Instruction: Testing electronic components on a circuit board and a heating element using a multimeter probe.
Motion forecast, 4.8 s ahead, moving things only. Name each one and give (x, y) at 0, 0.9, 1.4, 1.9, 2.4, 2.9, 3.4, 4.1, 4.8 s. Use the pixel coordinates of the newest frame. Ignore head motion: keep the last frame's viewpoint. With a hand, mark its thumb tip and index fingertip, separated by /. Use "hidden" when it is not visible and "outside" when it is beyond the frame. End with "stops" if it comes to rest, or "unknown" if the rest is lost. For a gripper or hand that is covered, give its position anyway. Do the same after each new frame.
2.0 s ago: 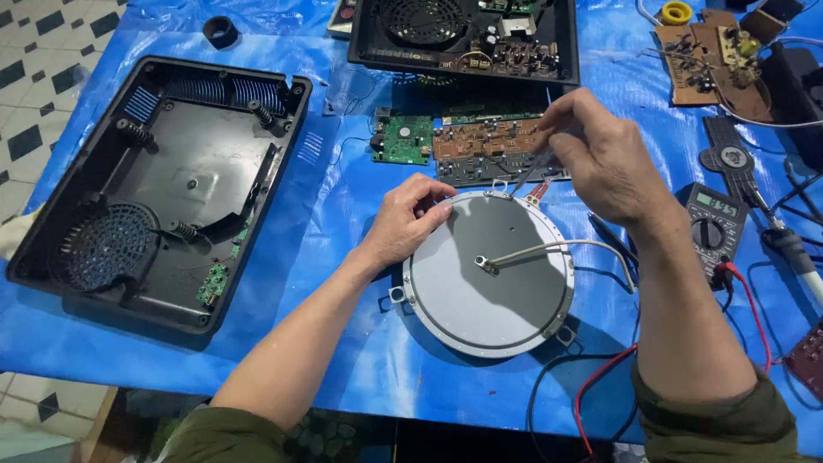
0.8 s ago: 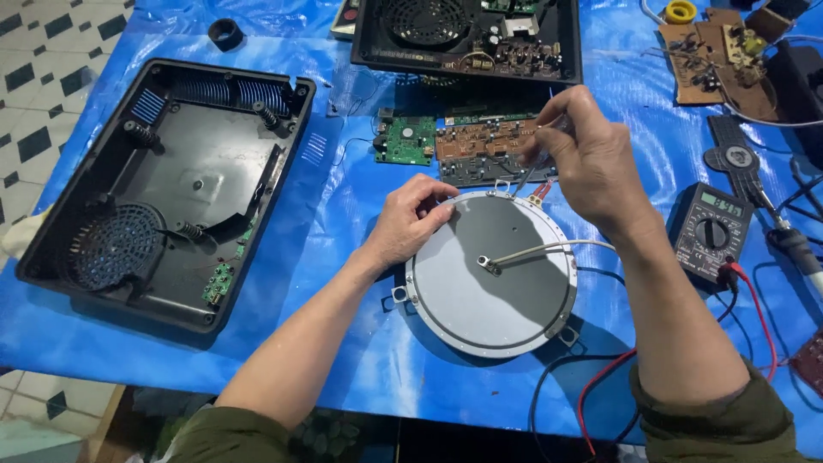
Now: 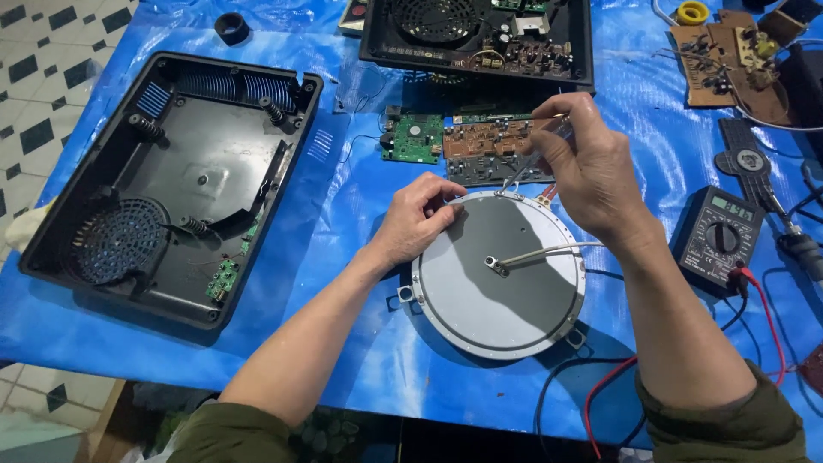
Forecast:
clear-handled tester screwdriver: (530, 159) (528, 161) (526, 163) (526, 162) (527, 161) (521, 161) (559, 155) (611, 179) (601, 176)
right hand: (536, 130)/(538, 116) (524, 152)/(520, 113) (531, 145)/(512, 105) (525, 144)/(506, 118) (525, 144)/(515, 115) (507, 139)/(521, 137) (585, 106)/(581, 108) (651, 137)/(638, 142) (632, 147)/(623, 153)

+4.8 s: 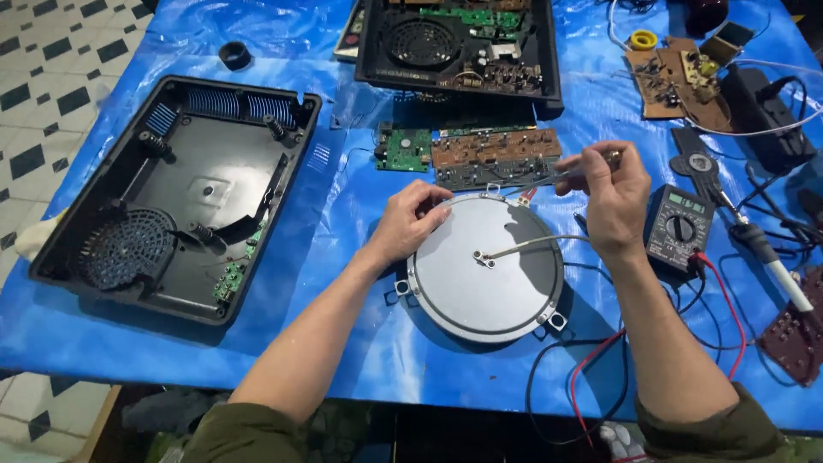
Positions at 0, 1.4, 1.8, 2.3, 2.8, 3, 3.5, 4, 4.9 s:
clear-handled tester screwdriver: (568, 174) (529, 152) (528, 155) (528, 155) (530, 155) (529, 156) (520, 154) stops
right hand: (592, 148)/(585, 153) (526, 129)/(515, 114) (531, 125)/(517, 124) (534, 128)/(520, 119) (528, 129)/(516, 131) (523, 127)/(521, 126) (527, 125)/(522, 130) (519, 129)/(516, 132) (522, 130)/(518, 126)

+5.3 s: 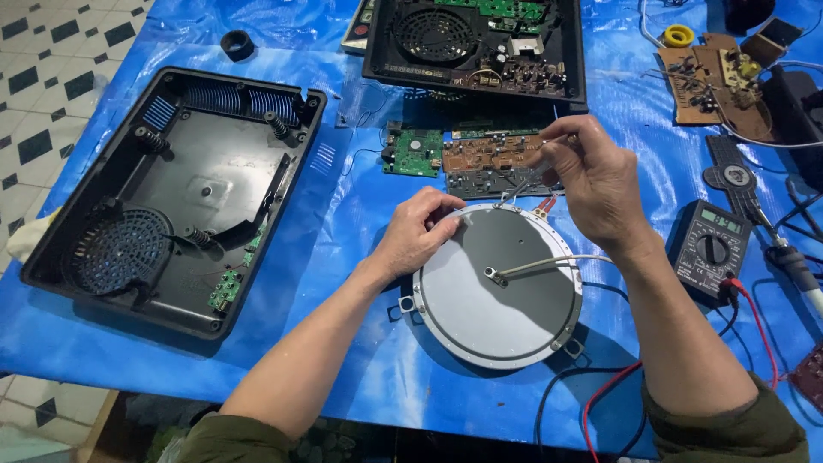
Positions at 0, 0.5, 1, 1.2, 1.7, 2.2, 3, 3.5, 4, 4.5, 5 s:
clear-handled tester screwdriver: (538, 172) (532, 175) (532, 178) (525, 174) (531, 174) (523, 176) (521, 177) (518, 180) (524, 233) (527, 234) (521, 239)
left hand: (458, 218)/(463, 201) (497, 253)/(491, 208) (500, 251)/(491, 212) (498, 251)/(494, 210) (500, 253)/(494, 211) (499, 252)/(494, 207) (499, 252)/(497, 208) (498, 251)/(497, 208) (476, 243)/(487, 206) stops
right hand: (547, 144)/(542, 139) (531, 168)/(518, 133) (536, 165)/(518, 126) (527, 154)/(521, 118) (540, 144)/(531, 129) (535, 157)/(520, 126) (516, 155)/(508, 122) (519, 156)/(509, 123) (544, 200)/(538, 178) (539, 209)/(531, 191) (534, 216)/(526, 199)

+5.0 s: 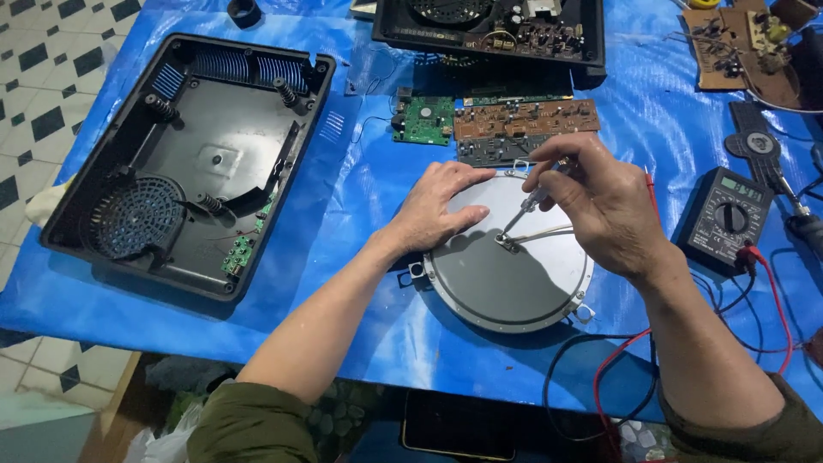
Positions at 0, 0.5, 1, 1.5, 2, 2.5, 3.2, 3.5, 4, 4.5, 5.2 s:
clear-handled tester screwdriver: (532, 201) (518, 207) (508, 208) (517, 205) (508, 213) (505, 211) (511, 222) (517, 213) stops
left hand: (485, 209)/(494, 173) (486, 209)/(495, 173) (477, 193)/(477, 143) (471, 183)/(474, 162) (475, 184)/(472, 163) (472, 186)/(471, 163) (347, 117)/(299, 75) (490, 200)/(485, 184) (495, 221)/(492, 213) (496, 238)/(500, 235) (497, 240)/(501, 237)
right hand: (546, 176)/(539, 159) (524, 185)/(514, 176) (523, 164)/(504, 177) (512, 184)/(489, 175) (509, 152)/(514, 212) (493, 160)/(475, 182) (473, 173)/(462, 180) (507, 147)/(478, 174) (485, 178)/(503, 173) (487, 199)/(488, 185) (513, 216)/(475, 179)

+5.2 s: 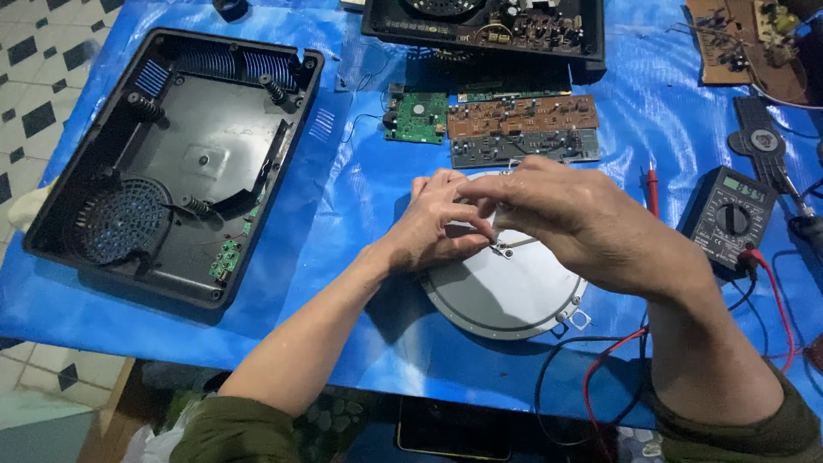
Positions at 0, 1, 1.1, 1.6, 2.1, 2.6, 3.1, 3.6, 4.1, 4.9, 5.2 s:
clear-handled tester screwdriver: (499, 219) (500, 220) (501, 216) (509, 211) (546, 186) (550, 209) (534, 215) (528, 225) stops
right hand: (501, 224)/(462, 185) (496, 207)/(459, 194) (497, 204)/(462, 170) (509, 181)/(502, 185) (584, 140)/(567, 142) (576, 154)/(557, 167) (549, 171)/(537, 184) (537, 206)/(515, 211) (526, 208)/(506, 199) (511, 196)/(509, 207) (525, 215)/(503, 193)

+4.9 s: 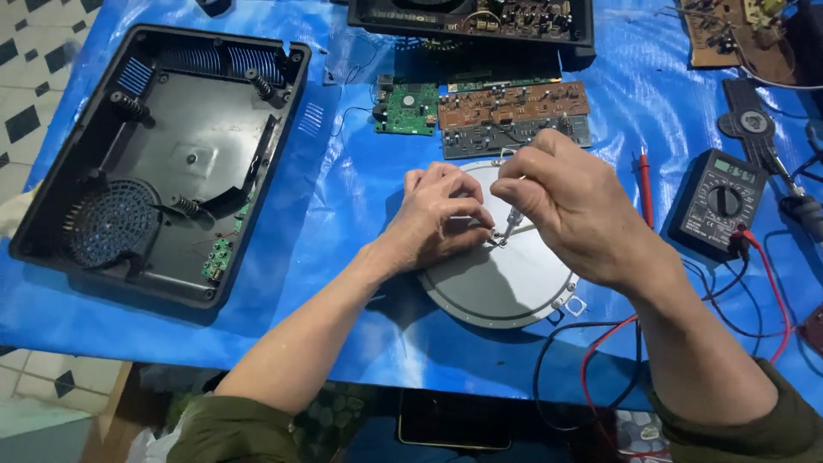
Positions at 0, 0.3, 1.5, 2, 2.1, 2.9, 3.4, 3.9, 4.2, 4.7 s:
clear-handled tester screwdriver: (516, 215) (516, 215) (516, 215) (513, 208) (514, 209) (521, 220) (533, 218) (536, 212) (548, 195) (529, 203)
left hand: (491, 238)/(488, 229) (489, 238)/(491, 228) (493, 236)/(491, 229) (490, 235)/(489, 230) (489, 236)/(490, 227) (491, 236)/(492, 228) (491, 236)/(491, 230) (490, 235)/(490, 232) (476, 214)/(484, 217) (475, 213)/(479, 216)
right hand: (503, 184)/(502, 196) (518, 203)/(495, 181) (509, 204)/(492, 175) (499, 191)/(489, 169) (510, 194)/(481, 166) (516, 212)/(512, 195) (540, 205)/(518, 205) (548, 192)/(533, 182) (588, 158)/(579, 154) (555, 175)/(547, 173)

